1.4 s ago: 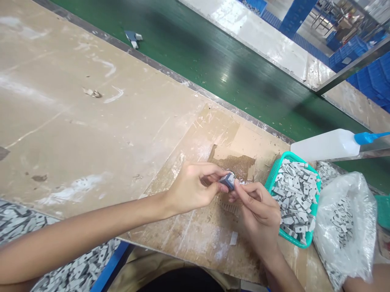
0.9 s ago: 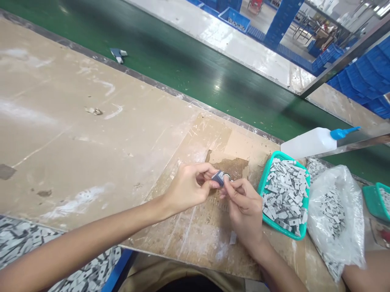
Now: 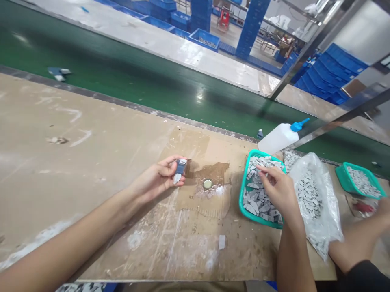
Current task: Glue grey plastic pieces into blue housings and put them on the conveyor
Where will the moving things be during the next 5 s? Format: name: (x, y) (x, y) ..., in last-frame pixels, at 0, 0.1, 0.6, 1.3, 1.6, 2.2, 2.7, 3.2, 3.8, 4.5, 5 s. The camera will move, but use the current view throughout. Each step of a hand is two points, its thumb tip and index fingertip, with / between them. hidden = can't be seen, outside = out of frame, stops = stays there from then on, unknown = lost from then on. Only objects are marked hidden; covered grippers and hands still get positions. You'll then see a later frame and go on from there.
blue plastic housing: (180, 169) (187, 157) (187, 109) (78, 82) stops
blue plastic housing: (260, 134) (260, 134) (260, 134) (260, 134) (260, 134) (260, 134) (260, 134) (204, 120) (200, 148) (210, 184) (207, 184)
small grey plastic piece: (183, 161) (191, 150) (191, 111) (84, 80) stops
small grey plastic piece: hidden hidden hidden (229, 182) (223, 179) (222, 182) (220, 183) (214, 185) (220, 174) (220, 181) (211, 177)
left hand: (183, 170)/(184, 161) (187, 158)/(189, 148) (192, 109)/(184, 109) (183, 132)/(185, 127) (180, 134)/(185, 129) (181, 134)/(187, 130) (189, 133)/(200, 117) (205, 129)/(212, 120) (203, 152)/(205, 144) (208, 189)/(212, 182) (209, 188)/(209, 183)
right hand: (260, 173)/(255, 167) (257, 177)/(252, 171) (253, 177)/(250, 178) (226, 184)/(224, 180) (213, 188)/(211, 182) (208, 191)/(202, 185) (211, 191)/(202, 183) (214, 188)/(204, 181) (224, 183)/(219, 173) (224, 189)/(212, 181) (217, 188)/(204, 179)

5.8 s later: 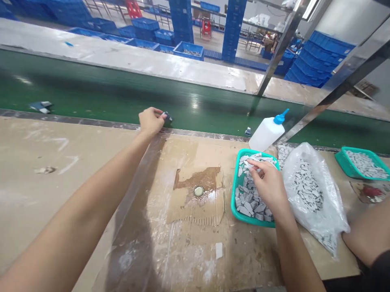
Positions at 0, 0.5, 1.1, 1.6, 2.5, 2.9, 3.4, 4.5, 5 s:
blue plastic housing: (166, 117) outside stops
blue plastic housing: (248, 132) (248, 132) (248, 132) (248, 132) (248, 132) (248, 132) (180, 124) (194, 196) (190, 198)
small grey plastic piece: (169, 117) outside stops
small grey plastic piece: hidden hidden (240, 174) (177, 194) (174, 198) (176, 192) (183, 186) (171, 196) (169, 196)
left hand: (168, 116)/(165, 115) (172, 141)/(170, 136) (155, 149)/(162, 143) (153, 150)/(161, 143) (154, 149)/(160, 146) (170, 138)/(181, 129) (190, 123)/(191, 120) (195, 206)/(199, 189) (191, 205)/(187, 190)
right hand: (252, 168)/(246, 162) (242, 177)/(242, 175) (248, 175)/(243, 168) (201, 191)/(198, 183) (199, 198)/(193, 196) (200, 194)/(193, 189) (202, 191)/(194, 186) (206, 197)/(189, 191) (206, 197)/(184, 195)

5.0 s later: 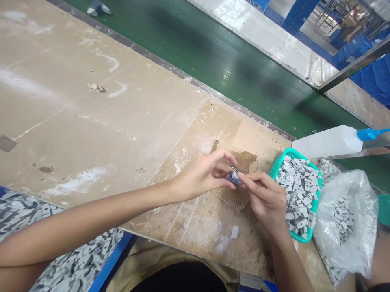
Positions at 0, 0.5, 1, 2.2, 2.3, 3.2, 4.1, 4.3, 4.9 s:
blue plastic housing: (233, 178) (232, 176) (217, 165) (226, 84) (221, 84) (193, 64) stops
blue plastic housing: hidden (309, 122) (309, 122) (309, 122) (309, 122) (262, 105) (221, 152) (221, 152) (229, 174)
small grey plastic piece: (235, 173) (234, 171) (221, 158) (229, 84) (224, 84) (199, 65) stops
small grey plastic piece: hidden hidden hidden (265, 173) (267, 171) (247, 169) (238, 171) (238, 171) (245, 176)
left hand: (239, 188)/(234, 169) (239, 186)/(229, 166) (225, 168)/(228, 159) (234, 86)/(231, 81) (230, 83)/(228, 79) (261, 113)/(257, 104) (224, 158)/(220, 147) (224, 159)/(221, 149) (231, 186)/(232, 173)
right hand: (249, 184)/(238, 175) (247, 182)/(232, 172) (274, 174)/(280, 159) (282, 183)/(277, 181) (283, 179)/(282, 177) (270, 176)/(264, 170) (237, 179)/(231, 174) (236, 179)/(231, 173) (247, 183)/(243, 175)

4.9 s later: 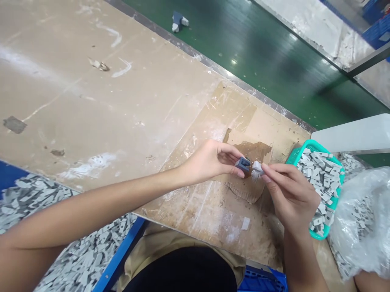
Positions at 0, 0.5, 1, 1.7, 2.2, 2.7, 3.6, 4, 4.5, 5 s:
blue plastic housing: (243, 165) (246, 170) (268, 162) (240, 135) (251, 57) outside stops
small grey plastic piece: (257, 168) (249, 168) (250, 153) (234, 129) (247, 62) outside stops
small grey plastic piece: hidden hidden hidden hidden hidden (313, 158) (255, 163) (250, 165) (248, 163) (245, 164)
left hand: (247, 179)/(247, 164) (250, 185)/(249, 170) (249, 171)/(252, 152) (241, 138)/(236, 121) (253, 62)/(247, 56) (232, 79)/(233, 73) (210, 90)/(222, 86) (208, 91)/(222, 86) (209, 90)/(222, 88) (208, 91)/(220, 91)
right hand: (264, 177)/(264, 167) (261, 180)/(253, 171) (262, 175)/(255, 154) (340, 174)/(348, 155) (289, 172)/(288, 170) (307, 168)/(305, 153) (259, 169)/(252, 161) (253, 171)/(250, 166) (255, 171)/(249, 163) (250, 172)/(246, 166)

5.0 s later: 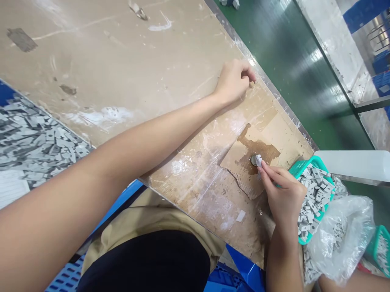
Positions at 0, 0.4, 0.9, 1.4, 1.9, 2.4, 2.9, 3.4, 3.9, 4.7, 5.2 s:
blue plastic housing: (329, 141) (329, 141) (329, 141) (329, 141) (329, 141) (314, 128) (319, 117) (300, 170) (312, 176) (300, 148) (300, 88)
small grey plastic piece: (258, 161) (257, 160) (258, 160) (268, 160) (269, 160) (265, 160) (288, 163) (297, 171) (289, 170) (265, 135) (257, 87)
left hand: (241, 82)/(255, 85) (242, 81)/(255, 85) (240, 82)/(255, 85) (241, 84)/(254, 84) (291, 124)/(301, 132) (303, 125)/(309, 133) (304, 121)/(287, 111) (279, 177)/(275, 163) (280, 181)/(274, 169) (259, 140)/(262, 134) (258, 97)/(253, 77)
right hand: (262, 169)/(258, 163) (260, 170)/(257, 164) (260, 170)/(256, 163) (271, 170)/(268, 163) (270, 168)/(266, 162) (265, 165)/(261, 160) (288, 172)/(289, 162) (292, 183)/(311, 176) (288, 184)/(299, 174) (300, 177)/(301, 161) (322, 179)/(312, 170)

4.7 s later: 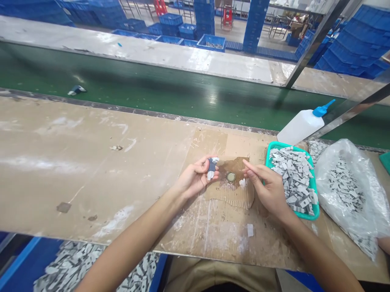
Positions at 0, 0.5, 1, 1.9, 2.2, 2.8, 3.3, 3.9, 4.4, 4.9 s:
blue plastic housing: (211, 166) (189, 141) (186, 139) (181, 140) (185, 136) (198, 110) (158, 106) stops
blue plastic housing: (336, 123) (336, 123) (336, 123) (336, 123) (336, 123) (336, 123) (336, 123) (288, 108) hidden hidden
small grey plastic piece: (216, 160) (193, 137) (190, 136) (189, 136) (190, 133) (200, 113) hidden hidden hidden hidden
small grey plastic piece: hidden hidden hidden (248, 174) (247, 175) (244, 175) (242, 169) (237, 171) (236, 174) (233, 174)
left hand: (213, 166)/(214, 160) (196, 143)/(189, 134) (191, 141)/(186, 135) (190, 140)/(184, 135) (190, 134)/(187, 133) (199, 117)/(195, 107) (202, 124)/(204, 115) (265, 113)/(261, 113) (212, 124)/(208, 120) (204, 139)/(204, 136)
right hand: (249, 172)/(241, 161) (279, 156)/(272, 154) (269, 185)/(267, 181) (250, 169)/(248, 168) (244, 176)/(241, 172) (245, 173)/(240, 172) (244, 174)/(238, 171) (241, 175)/(233, 172) (241, 175)/(233, 174) (235, 179)/(234, 175)

